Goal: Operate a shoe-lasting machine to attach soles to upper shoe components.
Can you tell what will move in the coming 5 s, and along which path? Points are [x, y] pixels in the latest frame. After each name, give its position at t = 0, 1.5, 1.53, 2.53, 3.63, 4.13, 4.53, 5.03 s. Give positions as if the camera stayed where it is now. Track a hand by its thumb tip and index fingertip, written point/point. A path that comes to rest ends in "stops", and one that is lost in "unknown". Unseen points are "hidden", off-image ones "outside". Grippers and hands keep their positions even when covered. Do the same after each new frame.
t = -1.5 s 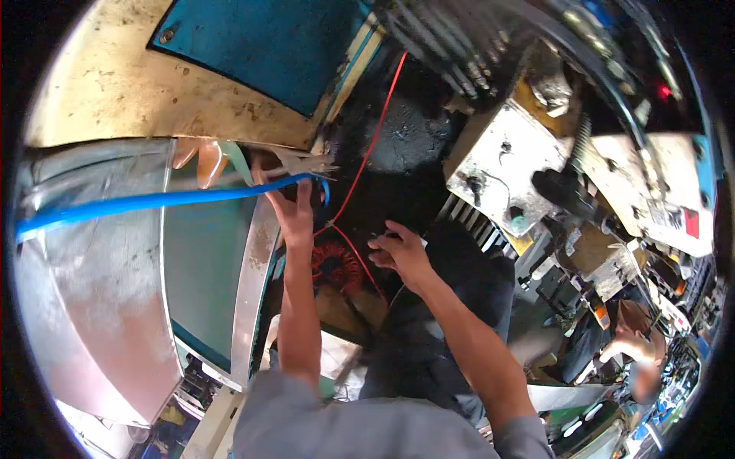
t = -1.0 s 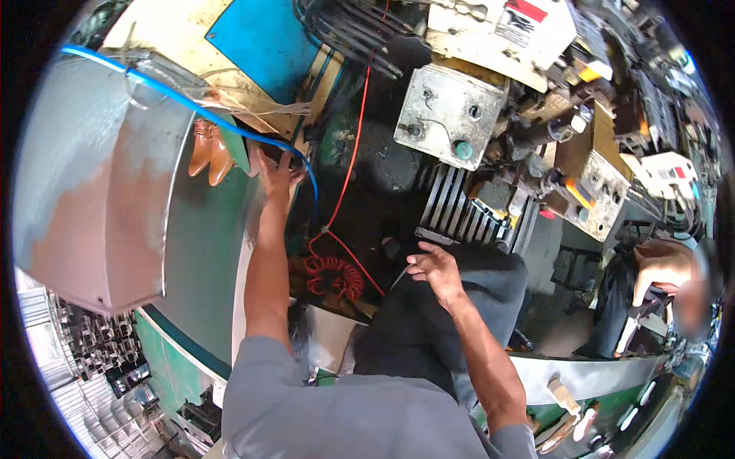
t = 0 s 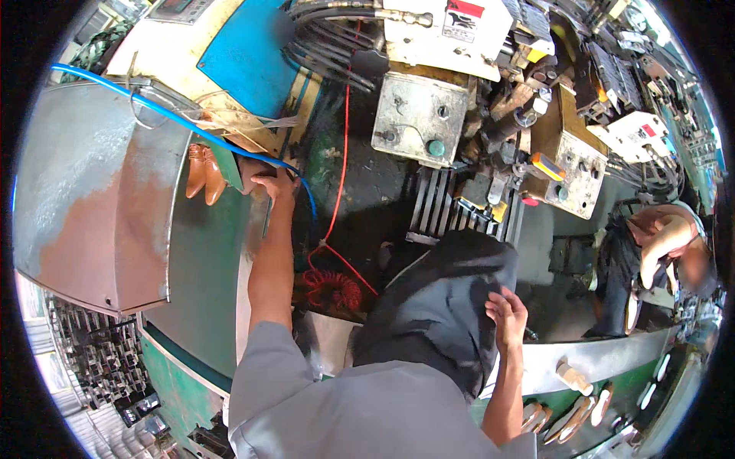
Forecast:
brown leather shoe with white insole: hidden [433, 433] [437, 434] [486, 346] [487, 315] [494, 310] [597, 160] [574, 125]
left hand: [289, 163]/[268, 171] [514, 323]/[521, 317] [513, 335]/[521, 329] [492, 278]/[499, 264] [488, 255]/[488, 249] [483, 246]/[488, 242] [468, 235]/[473, 228] [451, 226]/[457, 219]
right hand: [505, 299]/[505, 290] [431, 430]/[439, 429] [438, 434]/[442, 429] [482, 317]/[513, 286] [470, 363]/[478, 334] [473, 356]/[481, 332] [556, 219]/[578, 177] [541, 172]/[560, 140]

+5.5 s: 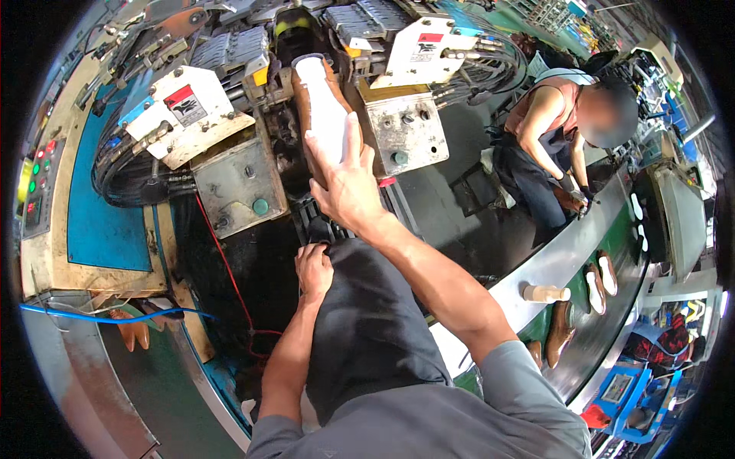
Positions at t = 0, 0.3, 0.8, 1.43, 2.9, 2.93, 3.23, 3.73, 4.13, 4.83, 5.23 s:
brown leather shoe with white insole: [324, 117] [319, 116] [326, 135] [323, 118] [303, 61] stops
brown leather shoe with white insole: [517, 366] [517, 366] [517, 366] [517, 366] [517, 366] [517, 366] [517, 366] [517, 366] [489, 388] [402, 323] [391, 324]
left hand: [323, 255]/[325, 247] [321, 253]/[322, 246] [320, 258]/[321, 250] [318, 256]/[319, 248] [334, 252]/[334, 247] [334, 253]/[334, 248] [331, 254]/[331, 251] [311, 244]/[314, 236] [323, 243]/[326, 231] [395, 264]/[401, 252] [370, 269]/[372, 253]
right hand: [319, 185]/[307, 138] [305, 188]/[309, 135] [325, 192]/[325, 174] [317, 188]/[303, 144] [295, 119]/[281, 86] [309, 148]/[295, 115] [439, 317]/[436, 301] [484, 417]/[506, 413] [481, 401]/[499, 393] [402, 345]/[407, 322] [384, 315]/[415, 269]

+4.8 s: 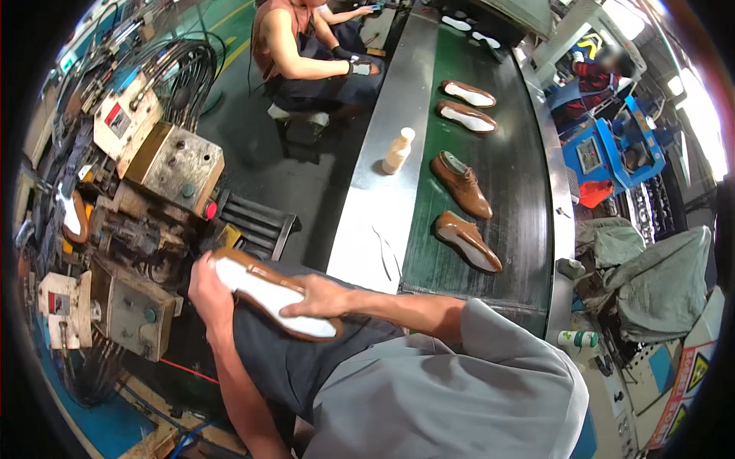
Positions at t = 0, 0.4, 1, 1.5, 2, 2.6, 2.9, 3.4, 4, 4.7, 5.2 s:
brown leather shoe with white insole: [73, 215] [73, 215] [73, 215] [73, 215] [73, 215] [73, 215] [73, 215] [112, 237] [143, 363] [183, 364] [156, 321]
brown leather shoe with white insole: [276, 296] [280, 303] [292, 299] [266, 293] [257, 297] [253, 293] [267, 266] [182, 203] [114, 210] [118, 220] [96, 219]
left hand: [213, 264]/[212, 252] [221, 282]/[216, 270] [234, 286]/[235, 271] [227, 282]/[215, 279] [208, 283]/[208, 279] [208, 285]/[208, 280] [154, 298]/[158, 290] [101, 234]/[107, 229] [166, 392]/[166, 363] [210, 383]/[200, 358] [204, 343]/[170, 335]
right hand: [285, 313]/[289, 290] [254, 304]/[244, 250] [259, 261]/[254, 262] [305, 335]/[266, 309] [299, 330]/[266, 321] [297, 320]/[264, 312] [302, 306]/[271, 287] [209, 248]/[174, 226] [131, 255]/[107, 237] [135, 261]/[109, 245] [91, 232]/[74, 213]

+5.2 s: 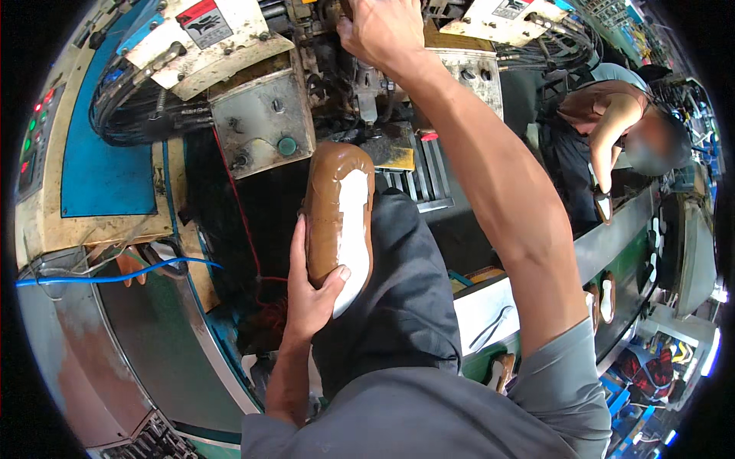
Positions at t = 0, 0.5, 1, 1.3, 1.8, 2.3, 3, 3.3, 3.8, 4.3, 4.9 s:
brown leather shoe with white insole: [341, 227] [337, 230] [395, 308] [407, 303] [402, 300] [393, 300] [376, 301] [307, 327] [161, 343] [145, 336] [145, 336]
brown leather shoe with white insole: [345, 9] hidden hidden hidden hidden hidden hidden hidden [391, 71] stops
metal lasting pliers: [491, 326] [491, 326] [491, 326] [491, 326] [501, 324] [419, 240] [396, 234] [425, 247] [480, 242] [507, 240] [506, 235]
left hand: [339, 273]/[304, 217] [342, 265]/[301, 219] [371, 308]/[347, 262] [387, 301]/[367, 259] [385, 302]/[368, 261] [386, 308]/[363, 263] [378, 308]/[356, 265] [324, 343]/[296, 298] [191, 363]/[171, 346] [163, 276]/[153, 265] [152, 277]/[136, 271]
right hand: [347, 20]/outside [336, 20]/outside [389, 233]/[386, 211] [489, 301]/[511, 297] [499, 328]/[493, 324] [426, 250]/[435, 239] [424, 248]/[427, 234] [434, 261]/[434, 254] [469, 248]/[467, 245] [509, 256]/[510, 253] [505, 253]/[509, 254]

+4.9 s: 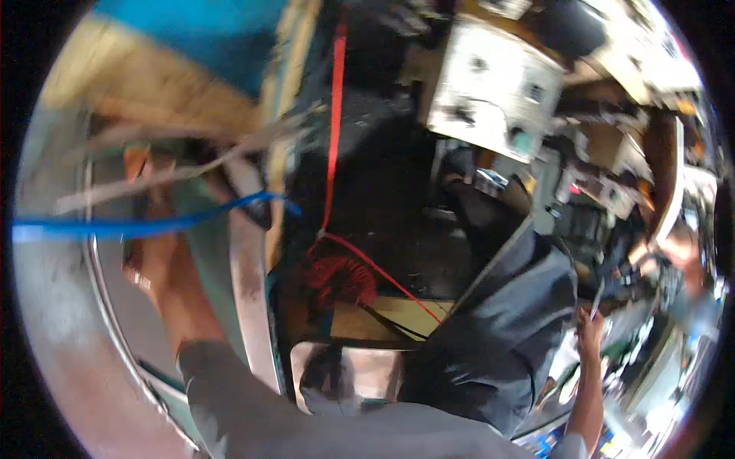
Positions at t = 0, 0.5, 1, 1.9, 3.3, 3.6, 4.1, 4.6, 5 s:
brown leather shoe with white insole: [664, 178] [664, 178] [664, 178] [664, 178] [664, 178] [664, 178] [664, 178] [667, 221] [552, 301]
brown leather shoe with white insole: hidden [491, 412] [498, 417] [571, 371] [559, 337] [558, 329] [625, 330] [697, 193] [684, 171]
metal lasting pliers: [596, 301] [540, 360] stops
left hand: [182, 194]/[159, 178] [267, 216]/[253, 186] [256, 230]/[256, 215] [592, 319]/[603, 311] [563, 271]/[559, 263] [557, 262]/[550, 252] [640, 142]/[619, 113] [680, 236]/[632, 191] [542, 331]/[537, 282]
right hand: [581, 311]/[581, 312] [523, 363]/[524, 365] [498, 405]/[510, 401] [575, 351]/[598, 329] [519, 375]/[540, 355] [523, 371]/[539, 357] [573, 361]/[597, 342] [658, 222]/[684, 193] [642, 191]/[668, 166]

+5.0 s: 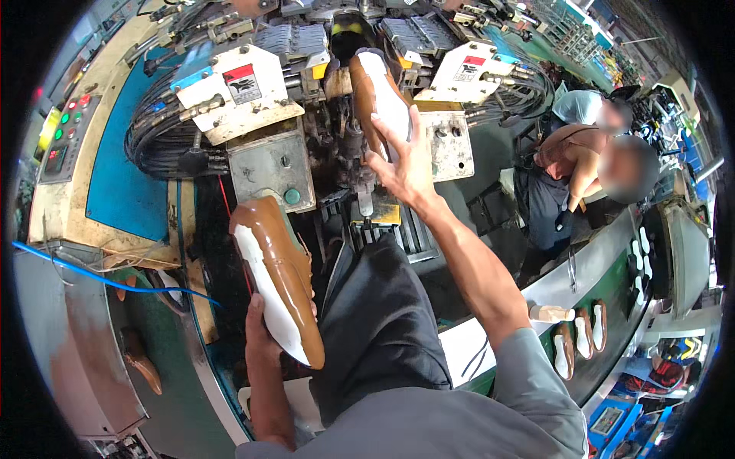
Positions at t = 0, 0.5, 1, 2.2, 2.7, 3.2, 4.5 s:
brown leather shoe with white insole: [277, 279] [299, 313] [315, 320] [341, 275] [366, 291] [374, 307] [374, 306]
metal lasting pliers: [475, 357] [475, 357] [475, 357] [475, 357] [475, 357] [485, 347] [392, 252]
left hand: [249, 292]/[293, 276] [281, 326]/[296, 298] [297, 330]/[306, 301] [348, 301]/[314, 263] [374, 303]/[347, 273] [375, 322]/[356, 290] [372, 324]/[351, 290]
right hand: [372, 158]/[373, 118] [377, 158]/[381, 122] [372, 155]/[372, 115] [338, 94]/[344, 59] [344, 76]/[351, 55] [480, 333]/[500, 331] [407, 261]/[410, 252]

